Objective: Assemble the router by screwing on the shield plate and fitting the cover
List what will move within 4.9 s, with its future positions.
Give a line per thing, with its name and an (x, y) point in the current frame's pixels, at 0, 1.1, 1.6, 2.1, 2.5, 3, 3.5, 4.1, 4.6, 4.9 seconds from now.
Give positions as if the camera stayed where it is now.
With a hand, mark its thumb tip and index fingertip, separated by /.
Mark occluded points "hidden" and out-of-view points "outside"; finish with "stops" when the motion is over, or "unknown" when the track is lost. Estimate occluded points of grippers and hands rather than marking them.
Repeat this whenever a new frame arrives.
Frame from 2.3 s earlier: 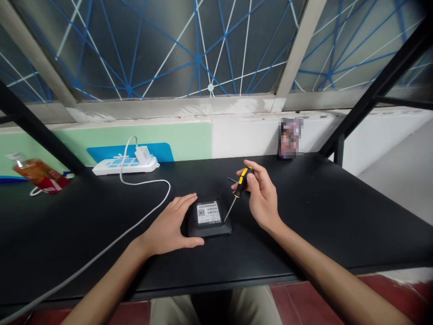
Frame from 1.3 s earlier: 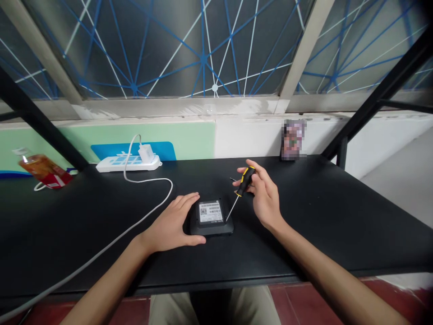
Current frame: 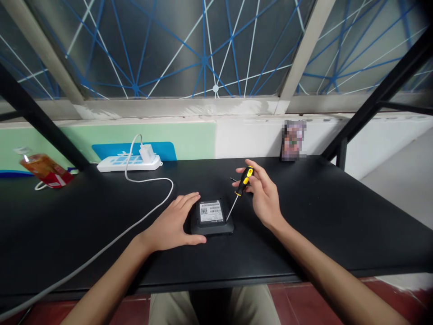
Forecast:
yellow and black screwdriver: (240, 191) (236, 190) (224, 198) stops
right hand: (249, 175)/(245, 161) (243, 177)/(247, 165) (230, 191)/(232, 175) (233, 187)/(232, 168) (237, 187)/(235, 167) (239, 185)/(233, 168) (239, 185)/(232, 168) (238, 184)/(231, 169) (235, 186)/(230, 173) (240, 184)/(232, 167)

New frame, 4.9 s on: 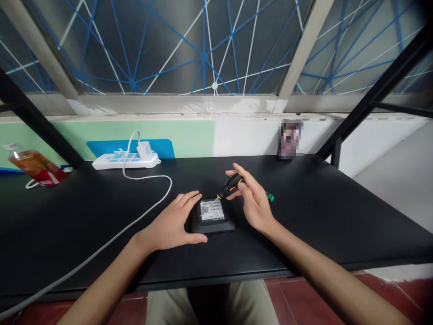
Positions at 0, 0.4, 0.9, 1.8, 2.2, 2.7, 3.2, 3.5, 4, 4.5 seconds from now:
yellow and black screwdriver: (223, 192) (225, 194) (224, 189) (245, 177) stops
right hand: (240, 181)/(232, 164) (234, 184)/(230, 170) (234, 180)/(237, 164) (251, 167)/(258, 155) (248, 169)/(255, 156) stops

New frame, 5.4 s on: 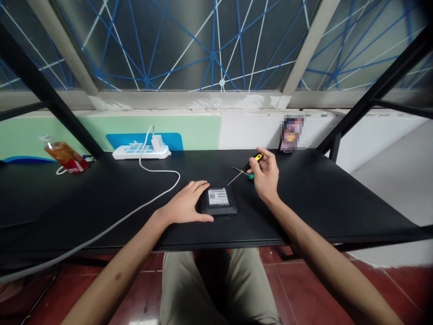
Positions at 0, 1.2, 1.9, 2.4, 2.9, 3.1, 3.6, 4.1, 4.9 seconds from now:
yellow and black screwdriver: (246, 168) (246, 169) (242, 178) stops
right hand: (251, 159)/(257, 150) (254, 160)/(257, 150) (243, 164)/(249, 153) (245, 165)/(247, 156) stops

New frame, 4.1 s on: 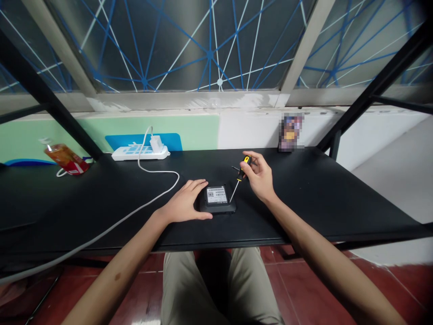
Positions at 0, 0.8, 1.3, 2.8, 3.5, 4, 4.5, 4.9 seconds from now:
yellow and black screwdriver: (240, 176) (240, 176) (240, 176) (226, 179) stops
right hand: (242, 163)/(243, 153) (244, 162)/(243, 153) (241, 163)/(243, 153) (233, 172)/(235, 162) stops

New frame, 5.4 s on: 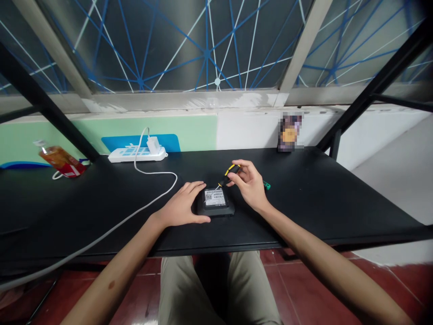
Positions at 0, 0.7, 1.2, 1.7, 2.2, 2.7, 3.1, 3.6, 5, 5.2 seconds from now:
yellow and black screwdriver: (223, 181) (223, 182) (223, 182) (221, 182) (222, 181) (222, 181) (221, 182) (222, 181) (243, 189) (243, 189)
right hand: (229, 174)/(232, 163) (230, 174)/(231, 161) (229, 174)/(230, 162) (229, 174)/(232, 161) (230, 174)/(232, 161) (231, 173)/(232, 161) (230, 174)/(232, 162) (229, 174)/(232, 162) (232, 181)/(230, 173) (232, 180)/(231, 173)

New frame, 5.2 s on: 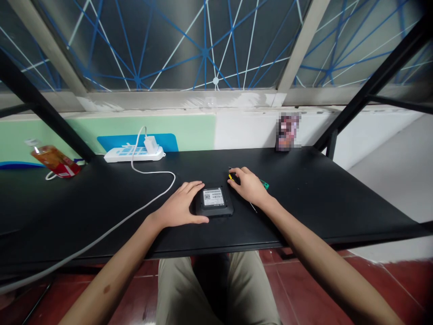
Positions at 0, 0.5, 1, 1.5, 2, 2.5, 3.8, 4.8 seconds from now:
green and black screwdriver: (250, 177) (250, 177) (250, 177) (250, 178) (253, 169) (258, 181) (257, 187) (237, 189)
right hand: (230, 180)/(229, 172) (230, 178)/(231, 171) (256, 170)/(258, 165) (259, 184)/(261, 180) (265, 174)/(266, 171) (275, 170)/(273, 162) (270, 176)/(270, 165) (240, 183)/(242, 169)

